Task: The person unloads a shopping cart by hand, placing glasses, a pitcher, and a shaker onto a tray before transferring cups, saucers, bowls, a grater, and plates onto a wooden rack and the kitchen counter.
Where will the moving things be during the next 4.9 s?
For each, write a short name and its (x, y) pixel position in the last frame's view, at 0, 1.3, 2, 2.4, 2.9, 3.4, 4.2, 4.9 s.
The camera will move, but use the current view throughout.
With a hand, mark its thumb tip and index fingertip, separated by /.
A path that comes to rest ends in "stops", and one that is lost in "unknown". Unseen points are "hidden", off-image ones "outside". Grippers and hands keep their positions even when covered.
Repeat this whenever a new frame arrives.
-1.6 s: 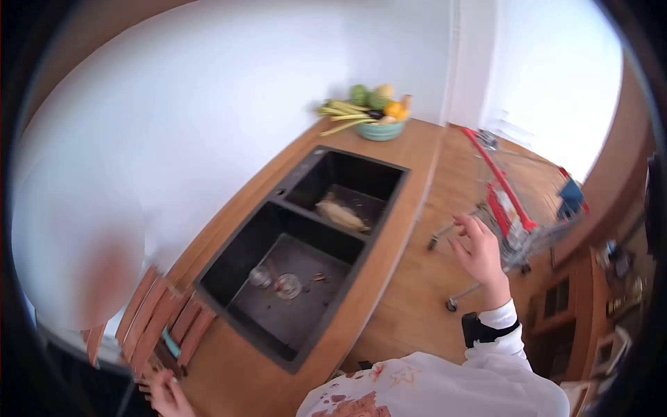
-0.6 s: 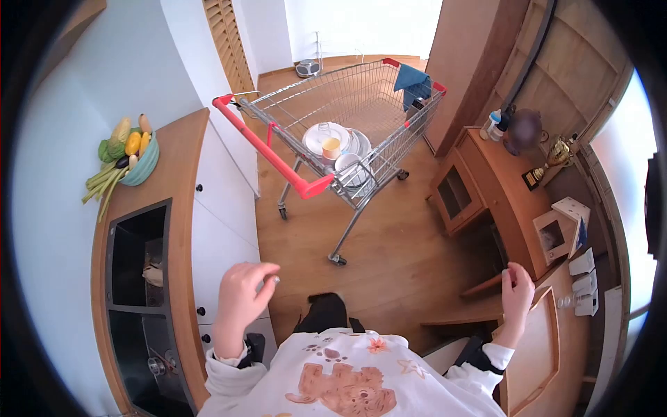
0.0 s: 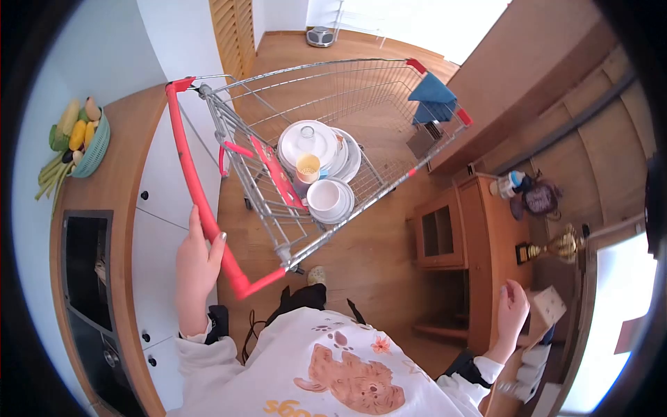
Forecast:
metal shopping cart with red handle: (323, 156) (316, 143) (338, 147) stops
clear drinking glass: (306, 136) (308, 129) (368, 89) (438, 112) (453, 129) (447, 132) (482, 173) (525, 299)
light blue mug: (303, 185) (303, 185) (303, 185) (303, 185) (303, 185) (306, 180) (291, 168) (470, 146)
cream perforated shaker cup: (307, 168) (307, 168) (307, 168) (313, 155) (308, 147) stops
left hand: (217, 236)/(196, 207) (224, 235)/(192, 214) (317, 154)/(319, 128) (319, 156)/(310, 135) (319, 151)/(303, 133) (321, 178)/(298, 166) (308, 158)/(297, 151) (482, 162)/(488, 134)
right hand: (506, 289)/(509, 283) (315, 139)/(299, 129) (377, 92)/(369, 78) (449, 121)/(449, 105) (464, 136)/(467, 120) (457, 139)/(460, 122) (487, 184)/(499, 172) (523, 309)/(535, 306)

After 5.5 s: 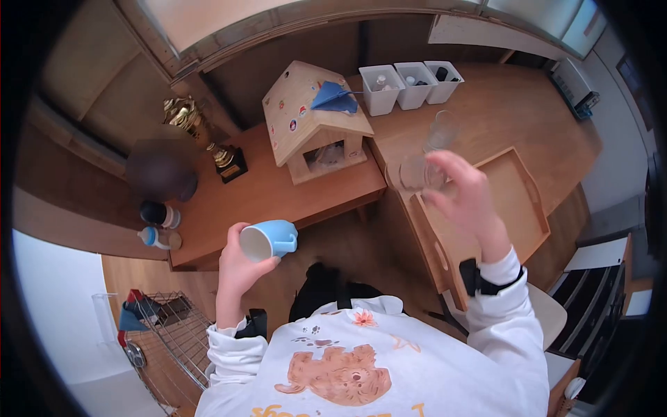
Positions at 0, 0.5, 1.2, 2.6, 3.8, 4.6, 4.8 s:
clear drinking glass: (419, 173) (394, 122) (396, 126) (398, 122) (485, 184) (449, 140) (449, 140)
clear drinking glass: (443, 125) (442, 118) (440, 109) (452, 193) stops
clear drinking glass: (435, 146) (435, 146) (435, 146) (435, 146) (435, 146) (496, 148) (515, 159)
light blue mug: (268, 240) (244, 199) (253, 178) (260, 183) stops
left hand: (272, 260)/(248, 227) (252, 213)/(232, 192) (261, 190)/(241, 174) (402, 135)/(414, 113) (443, 146)/(458, 113) (497, 155)/(502, 102) (494, 161)/(496, 121)
right hand: (429, 191)/(430, 159) (398, 127)/(391, 113) (444, 135)/(442, 116) (451, 217)/(453, 189) (479, 195)/(488, 171) (507, 164)/(513, 138) (528, 164)/(532, 141)

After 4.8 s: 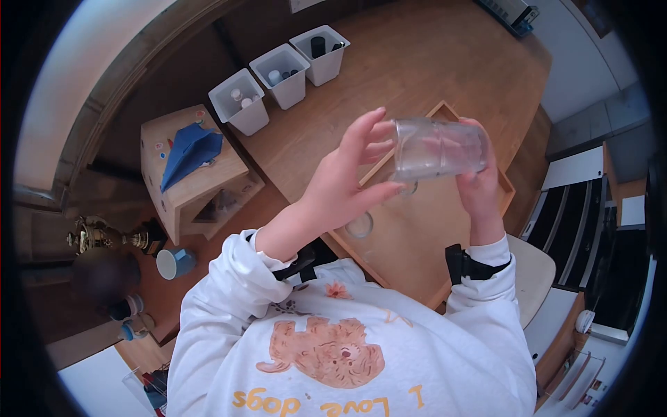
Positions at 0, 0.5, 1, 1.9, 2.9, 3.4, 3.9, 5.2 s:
clear drinking glass: (440, 148) (438, 148) (399, 118) (384, 102) (372, 102) stops
light blue mug: (175, 263) (175, 263) (175, 263) (170, 263) (367, 216) (429, 113) (422, 106) (421, 100)
wooden serving tray: (419, 206) (419, 204) (387, 184) (369, 181) (369, 181) (370, 183) (367, 177) (337, 188)
left hand: (395, 184)/(385, 117) (354, 195)/(347, 191) (314, 168)/(310, 167) (172, 267)/(145, 259) (311, 259)/(291, 201) (334, 263)/(329, 246) (323, 249)/(316, 235) (273, 293)/(266, 275)
right hand: (459, 167)/(462, 120) (435, 160)/(442, 132) (395, 132)/(401, 103) (377, 116)/(384, 83) (378, 251)/(374, 192) (440, 124)/(433, 88) (433, 114)/(424, 77) (432, 174)/(437, 163)

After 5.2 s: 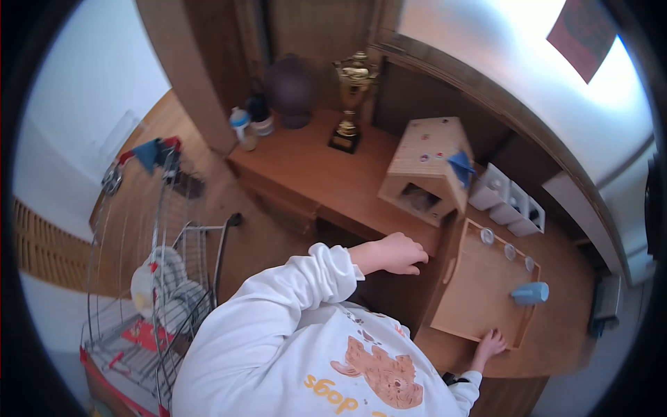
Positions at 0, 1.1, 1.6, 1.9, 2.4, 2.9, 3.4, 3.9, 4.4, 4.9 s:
cream perforated shaker cup: (141, 299) (141, 299) (134, 289) (146, 299) (134, 200) (354, 259) (489, 315) (471, 294) stops
left hand: (414, 271)/(421, 260) (145, 308)/(140, 307) (138, 290)/(127, 277) (150, 298)/(140, 292) (131, 216)/(119, 194) (280, 288)/(294, 247) (321, 290)/(330, 267) (302, 306)/(307, 284) (276, 296)/(277, 274) (165, 304)/(158, 291)
right hand: (490, 332)/(498, 330) (484, 253)/(495, 249) (291, 228)/(296, 220) (277, 233)/(278, 224) (214, 228)/(216, 201) (345, 284)/(383, 248) (480, 322)/(507, 313) (461, 303)/(485, 286) (481, 286)/(499, 276) (311, 214)/(313, 210)

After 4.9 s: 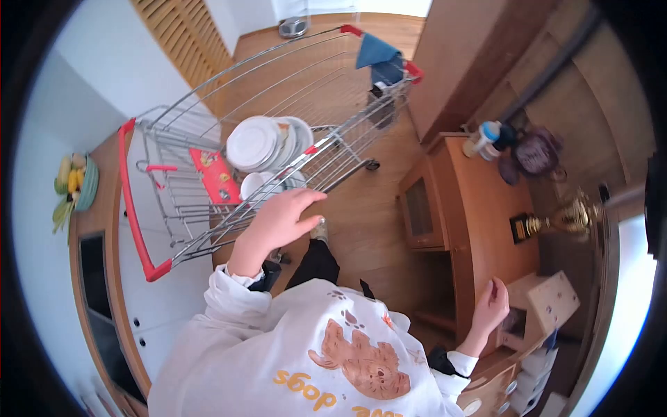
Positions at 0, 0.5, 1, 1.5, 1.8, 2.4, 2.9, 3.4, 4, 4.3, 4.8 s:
white teacup: (255, 188) (255, 188) (255, 188) (256, 188) (256, 190) (255, 189) (256, 192) (258, 190) (265, 117) (281, 102) (329, 85)
left hand: (317, 220)/(322, 199) (225, 102)/(225, 88) (241, 126)/(240, 118) (263, 176)/(256, 169) (264, 177)/(255, 174) (263, 176)/(255, 173) (264, 179)/(252, 172) (266, 180)/(250, 174) (256, 99)/(265, 112) (266, 85)/(285, 101) (258, 178)/(264, 169)
right hand: (493, 283)/(495, 281) (372, 133)/(373, 127) (341, 102)/(349, 107) (342, 108)/(349, 110) (341, 108)/(348, 110) (340, 107)/(347, 110) (340, 108)/(347, 112) (342, 108)/(349, 112) (317, 114)/(323, 98) (283, 110)/(293, 87) (332, 85)/(347, 73)

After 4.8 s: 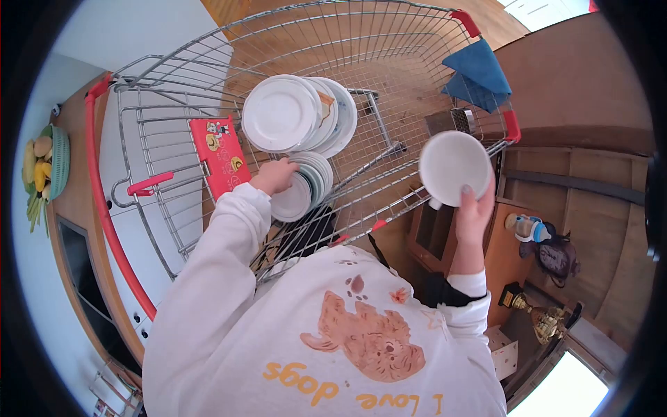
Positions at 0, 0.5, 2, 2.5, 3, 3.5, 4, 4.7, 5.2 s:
white teacup: (454, 169) (492, 202) outside outside outside outside (146, 405) (124, 406) (120, 403)
white saucer: (289, 196) (288, 193) (289, 400) outside outside (186, 411) (156, 395) (129, 402) (123, 398)
left hand: (286, 183)/(295, 170) (287, 182)/(288, 174) (278, 381)/(264, 367) outside/(245, 412) outside outside/(186, 411) (162, 402)/(158, 395) (135, 416)/(132, 413) (129, 412)/(127, 409)
right hand: (463, 184)/(479, 155) (501, 217)/(504, 202) (293, 359)/(280, 352) outside outside (165, 415)/(166, 410) (136, 394)/(134, 391) (121, 341)/(121, 336) (123, 342)/(123, 339)

